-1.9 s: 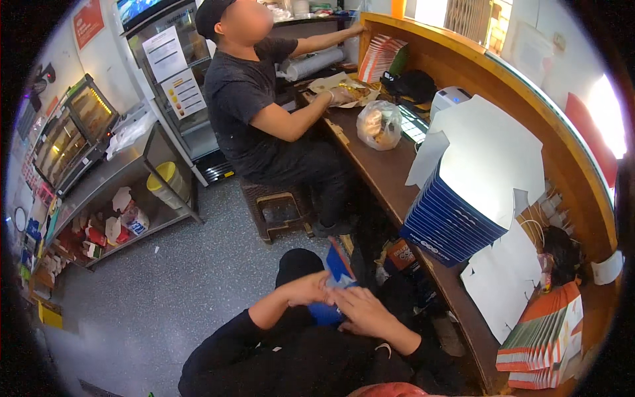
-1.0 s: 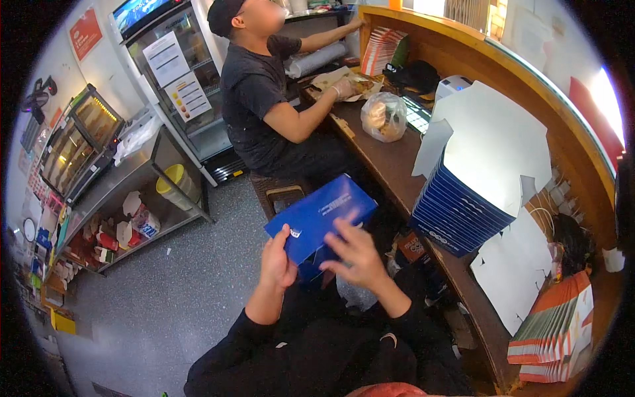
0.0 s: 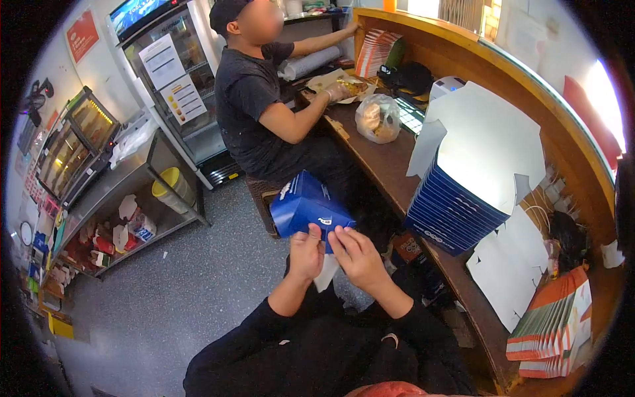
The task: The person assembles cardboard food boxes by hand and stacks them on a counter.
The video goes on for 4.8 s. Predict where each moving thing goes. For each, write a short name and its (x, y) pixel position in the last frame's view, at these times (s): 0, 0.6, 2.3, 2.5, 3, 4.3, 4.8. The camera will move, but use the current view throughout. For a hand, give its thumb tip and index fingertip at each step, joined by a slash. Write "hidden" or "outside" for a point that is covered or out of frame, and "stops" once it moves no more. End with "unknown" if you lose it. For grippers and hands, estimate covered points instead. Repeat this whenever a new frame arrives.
blue and orange cardboard food box: (312, 210) (312, 217) (387, 169) (458, 187) (500, 127) (482, 145) (479, 151)
left hand: (309, 224)/(321, 227) (313, 235)/(327, 232) (340, 202)/(318, 170) (393, 186)/(366, 127) (453, 103)/(454, 91) (442, 128)/(438, 128) (438, 131)/(432, 132)
right hand: (340, 256)/(333, 236) (347, 256)/(341, 240) (393, 212)/(401, 205) (425, 201)/(431, 187) (554, 147)/(550, 142) (512, 174)/(512, 175) (510, 180)/(508, 181)

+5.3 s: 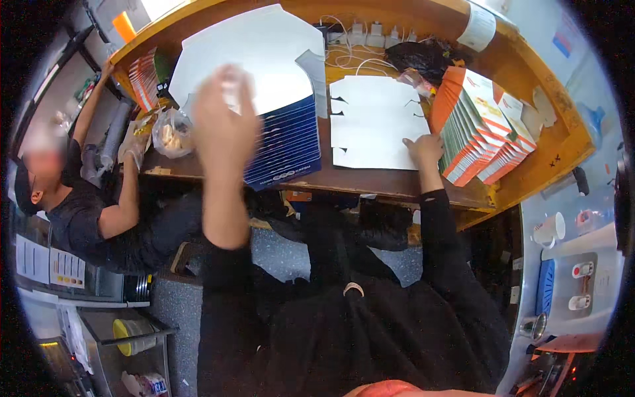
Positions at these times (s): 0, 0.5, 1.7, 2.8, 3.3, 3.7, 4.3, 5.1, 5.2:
blue and orange cardboard food box: (377, 121) (377, 121) (377, 121) (367, 121) (361, 111) (223, 160) hidden (142, 286) (146, 281)
left hand: (254, 87)/(242, 86) (353, 176)/(331, 157) (347, 168)/(336, 158) (354, 167)/(342, 156) (357, 168)/(342, 154) (439, 131)/(423, 112) (202, 263)/(207, 216) (159, 299)/(165, 271) (168, 290)/(175, 262)
right hand: (406, 139)/(429, 139) (409, 138)/(428, 135) (423, 128)/(422, 130) (420, 126)/(424, 122) (431, 100)/(439, 102) (452, 145)/(454, 136) (408, 263)/(430, 257) (230, 289)/(208, 289) (227, 278)/(207, 277)

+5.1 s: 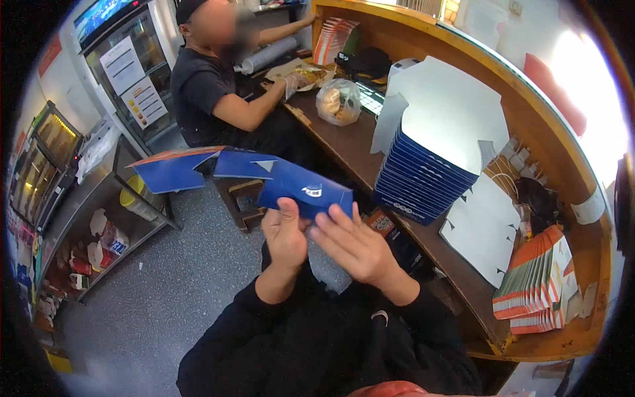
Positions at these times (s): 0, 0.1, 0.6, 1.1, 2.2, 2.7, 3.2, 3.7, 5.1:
blue and orange cardboard food box: (260, 177) (269, 177) (275, 195) (323, 247) (296, 206) (282, 189) (291, 180) (290, 170) (275, 190)
left hand: (278, 201)/(299, 189) (291, 203)/(313, 191) (308, 236)/(313, 227) (312, 292)/(312, 292) (237, 216)/(225, 194) (251, 199)/(260, 194) (257, 181)/(261, 171) (292, 184)/(297, 175) (261, 230)/(272, 219)
right hand: (332, 249)/(319, 233) (336, 240)/(326, 224) (334, 241)/(332, 229) (325, 252)/(324, 244) (341, 209)/(342, 191) (297, 237)/(296, 198) (313, 223)/(309, 201) (325, 212)/(313, 192) (310, 247)/(301, 244)

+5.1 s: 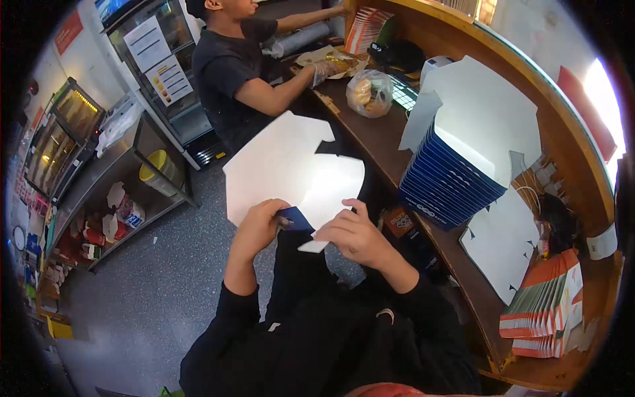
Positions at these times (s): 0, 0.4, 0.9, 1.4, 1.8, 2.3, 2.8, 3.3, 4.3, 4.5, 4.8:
blue and orange cardboard food box: (298, 179) (325, 141) (334, 141) (401, 131) (496, 106) (493, 115) (491, 120) (486, 116) (478, 120) (476, 122) (486, 129)
left hand: (279, 218)/(291, 208) (297, 233)/(287, 222) (312, 193)/(278, 163) (356, 185)/(312, 127) (431, 79)/(432, 63) (442, 86)/(445, 83) (443, 87)/(440, 93) (448, 89)/(444, 100) (434, 107)/(431, 106) (435, 108)/(429, 109) (441, 111)/(434, 111)
right hand: (328, 241)/(319, 238) (326, 214)/(327, 201) (344, 204)/(345, 199) (368, 198)/(371, 182) (555, 123)/(542, 110) (538, 135)/(521, 134) (525, 135)/(512, 139) (519, 135)/(512, 142) (506, 152)/(504, 153) (505, 156)/(502, 156) (504, 160)/(509, 157)

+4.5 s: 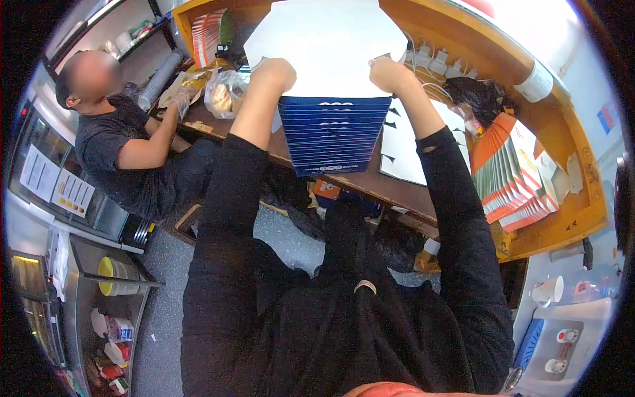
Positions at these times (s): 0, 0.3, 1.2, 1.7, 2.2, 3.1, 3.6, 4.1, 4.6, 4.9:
blue and orange cardboard food box: (329, 58) (342, 58) (336, 65) stops
blue and orange cardboard food box: (409, 147) (409, 147) (409, 147) (409, 147) (409, 147) (467, 128) (483, 108) (498, 123) (488, 107) (491, 99)
left hand: (286, 70)/(284, 74) (295, 69)/(288, 72) (402, 185)/(384, 159) (400, 187)/(386, 163) (395, 194)/(386, 169) (417, 188)/(410, 164) (467, 123)/(470, 123) (481, 144)/(485, 146) (477, 131)/(481, 147) (488, 167)/(488, 169)
right hand: (381, 70)/(380, 71) (382, 74)/(387, 69) (456, 169)/(471, 171) (469, 162)/(470, 160) (468, 161)/(471, 156) (483, 148)/(484, 153) (478, 198)/(505, 175) (478, 180)/(485, 160) (475, 184)/(474, 167) (476, 187)/(483, 184)

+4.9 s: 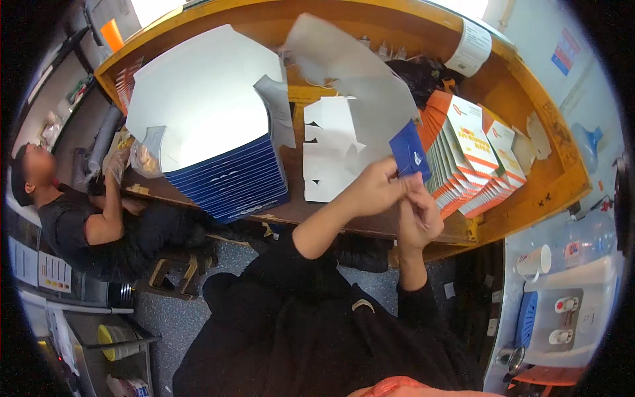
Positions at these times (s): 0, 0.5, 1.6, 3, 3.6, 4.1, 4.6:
blue and orange cardboard food box: (367, 99) (355, 220) (322, 240) (385, 168) (376, 156) (381, 146) (379, 134)
left hand: (408, 171)/(413, 170) (323, 290)/(331, 278) (231, 247)/(202, 167) (376, 147)/(385, 142) (374, 128)/(390, 144) (400, 189)/(405, 178) (354, 164)/(371, 154)
right hand: (403, 195)/(410, 190) (374, 246)/(383, 222) (383, 277)/(405, 215) (431, 204)/(436, 179) (392, 201)/(394, 176) (408, 207)/(432, 180) (435, 223)/(422, 219)

